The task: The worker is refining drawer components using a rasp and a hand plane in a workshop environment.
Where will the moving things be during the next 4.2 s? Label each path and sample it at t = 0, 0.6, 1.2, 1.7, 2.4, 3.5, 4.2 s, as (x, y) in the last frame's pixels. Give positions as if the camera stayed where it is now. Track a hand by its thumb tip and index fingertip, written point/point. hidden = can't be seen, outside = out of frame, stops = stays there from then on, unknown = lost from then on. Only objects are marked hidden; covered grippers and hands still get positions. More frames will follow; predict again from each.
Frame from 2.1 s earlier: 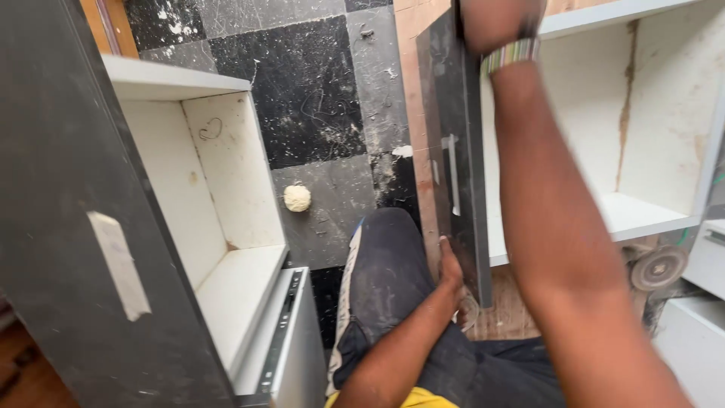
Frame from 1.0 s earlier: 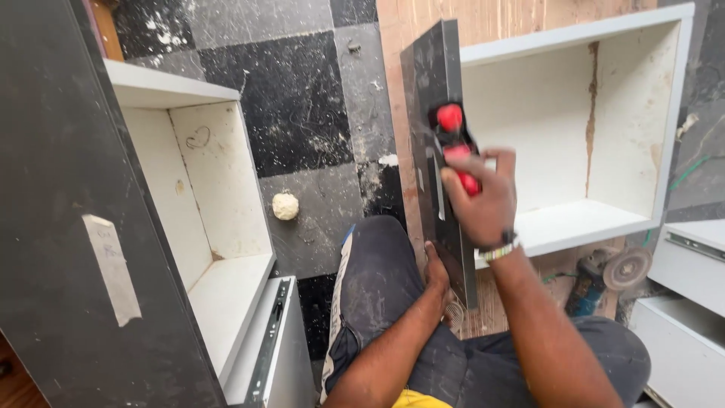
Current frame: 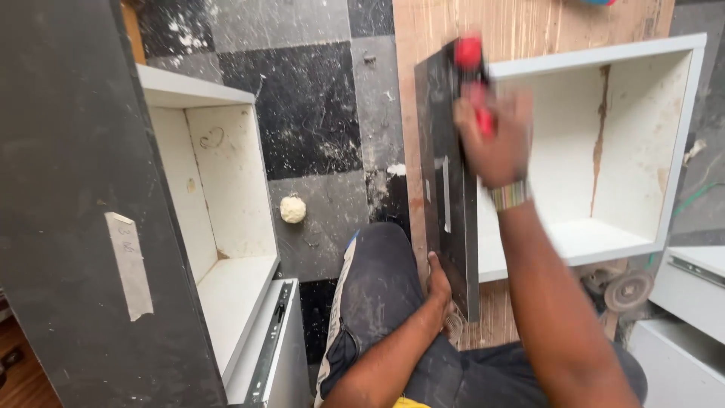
hand plane with red knob and handle: (473, 85) (604, 277) outside outside (561, 386) (504, 321) (485, 235)
white drawer with dark gray front: (555, 168) (538, 178) (580, 220) (580, 220) (580, 220) (579, 192) (566, 178)
left hand: (432, 254)/(445, 273) (428, 257)/(443, 265) (523, 376)/(491, 294) (397, 261)/(415, 257) (439, 263)/(431, 264) (446, 231)/(481, 240) (440, 238)/(475, 238)
right hand: (455, 110)/(467, 94) (631, 280)/(607, 279) outside/(524, 377) outside (584, 404)/(541, 363) (490, 345)/(504, 324) (477, 265)/(482, 252)

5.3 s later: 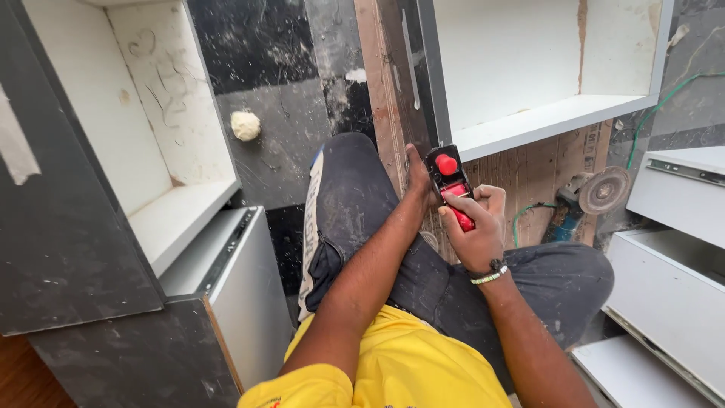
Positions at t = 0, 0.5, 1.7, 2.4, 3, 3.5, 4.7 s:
hand plane with red knob and handle: (452, 186) outside outside outside (540, 75) (563, 211) (493, 177)
white drawer with dark gray front: (532, 57) (524, 31) (525, 11) (521, 21) (524, 29) (565, 41) (546, 35)
left hand: (406, 145)/(449, 147) (407, 146)/(435, 152) (400, 150)/(423, 161) (406, 150)/(431, 166) (410, 154)/(431, 168) (448, 129)/(420, 112) (397, 116)/(398, 123)
right hand: (442, 208)/(449, 192) outside outside outside (539, 97)/(546, 87) (589, 216)/(551, 193) (489, 201)/(494, 174)

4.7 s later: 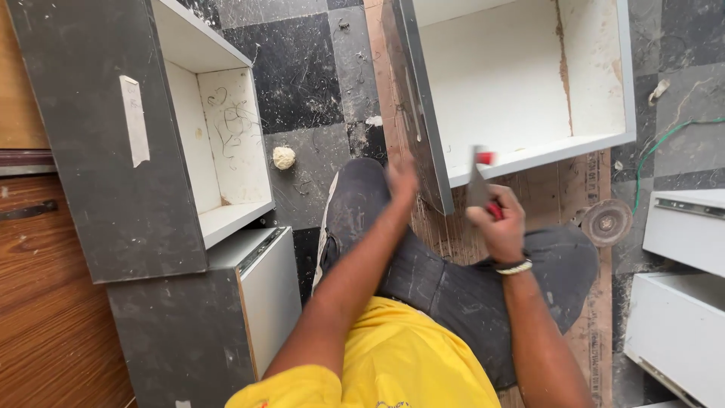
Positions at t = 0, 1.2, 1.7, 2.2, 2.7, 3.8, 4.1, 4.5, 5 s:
hand plane with red knob and handle: (483, 187) (424, 97) (482, 84) (555, 228) (556, 252) (550, 229) (564, 218) (581, 223) (656, 324)
white drawer with dark gray front: (512, 77) (496, 67) (498, 79) (507, 77) (506, 63) (513, 65) (547, 101) (594, 131) (622, 145)
left hand: (410, 150)/(412, 158) (419, 184)/(450, 192) (424, 183)/(435, 202) (430, 79)/(408, 73) outside (446, 158)/(410, 132) (442, 187)/(422, 167) (432, 220)/(443, 188) (433, 210)/(455, 191)
right hand: (479, 206)/(485, 187) (415, 128)/(422, 107) (471, 107)/(484, 92) (587, 238)/(547, 204) (579, 263)/(549, 230) (569, 240)/(543, 211) (583, 229)/(556, 200) (601, 232)/(577, 202) (666, 342)/(646, 299)

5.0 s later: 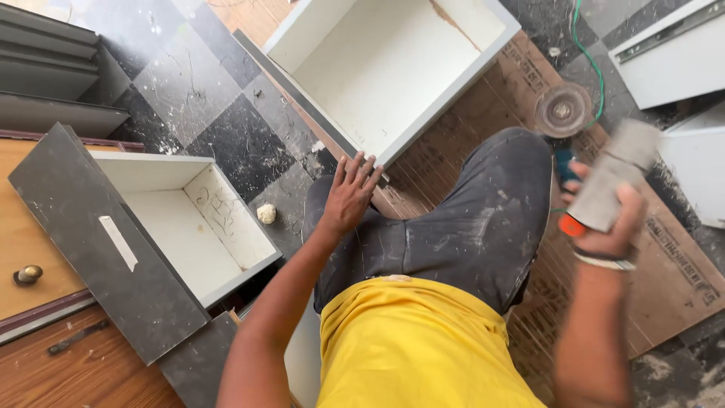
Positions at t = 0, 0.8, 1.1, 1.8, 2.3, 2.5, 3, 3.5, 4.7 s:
white drawer with dark gray front: (379, 68) (376, 66) (384, 54) (376, 24) (349, 28) (321, 17) (315, 12) (349, 44) (411, 56)
left hand: (372, 190)/(377, 165) (384, 182)/(381, 183) (395, 172)/(385, 180) (369, 86)/(361, 43) (302, 120)/(287, 97) (258, 125)/(243, 99) (177, 91)/(204, 96) (170, 100)/(209, 92) (222, 91)/(254, 96)
right hand: (623, 188)/(596, 159) (559, 231)/(562, 238) (570, 192)/(585, 181) (426, 108)/(443, 89) (366, 143)/(371, 120) (329, 142)/(331, 121) outside outside outside

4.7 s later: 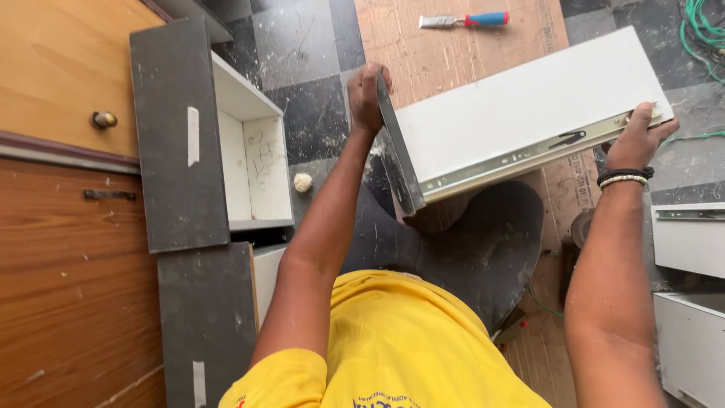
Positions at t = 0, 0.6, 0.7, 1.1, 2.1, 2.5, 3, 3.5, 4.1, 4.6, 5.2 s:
white drawer with dark gray front: (521, 122) (504, 132) (488, 118) (467, 104) (489, 100) (493, 100) (497, 108) (470, 114) (465, 104) (481, 99) (479, 91)
left hand: (370, 69)/(387, 85) (359, 142)/(383, 149) (349, 151)/(373, 158) (337, 108)/(366, 129) (478, 111)/(472, 127) (490, 114)/(491, 123) (417, 79)/(413, 87) (386, 126)/(390, 129) (559, 93)/(550, 42) (557, 84)/(548, 49) (558, 69)/(548, 35)
right hand: (647, 109)/(673, 111) (577, 92)/(646, 71) (564, 64)/(620, 47) (523, 208)/(517, 180) (664, 142)/(619, 134) (687, 117)/(648, 102) (599, 138)/(644, 96) (589, 115)/(635, 61) (597, 111)/(616, 76) (532, 339)/(528, 343) (546, 345)/(541, 336)

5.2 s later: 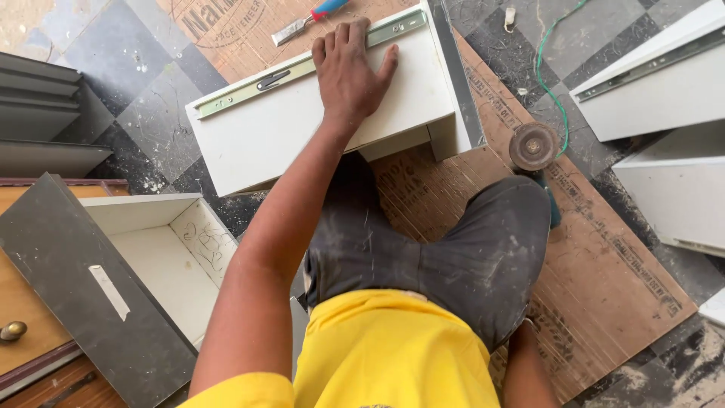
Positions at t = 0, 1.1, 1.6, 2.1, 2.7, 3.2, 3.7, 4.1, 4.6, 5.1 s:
hand plane with red knob and handle: hidden (518, 245) (503, 158) (493, 107) outside (487, 102) outside (491, 129) outside (490, 133)
white drawer with dark gray front: (334, 108) (322, 107) (327, 106) (322, 106) (324, 108) (322, 98) (321, 105) (324, 93) (323, 105) (321, 89)
left hand: (391, 51)/(363, 23) outside/(384, 24) outside/(399, 28) outside/(401, 24) outside/(397, 22) outside/(397, 27) (408, 1)/(399, 24) outside/(393, 19) outside/(391, 23) outside/(396, 16)
right hand: (543, 280)/(535, 271) (530, 285)/(534, 238) (489, 194)/(501, 169) (475, 150)/(494, 120) outside (471, 142)/(485, 115) (435, 22)/outside (475, 177)/(490, 149) outside (478, 181)/(493, 154)

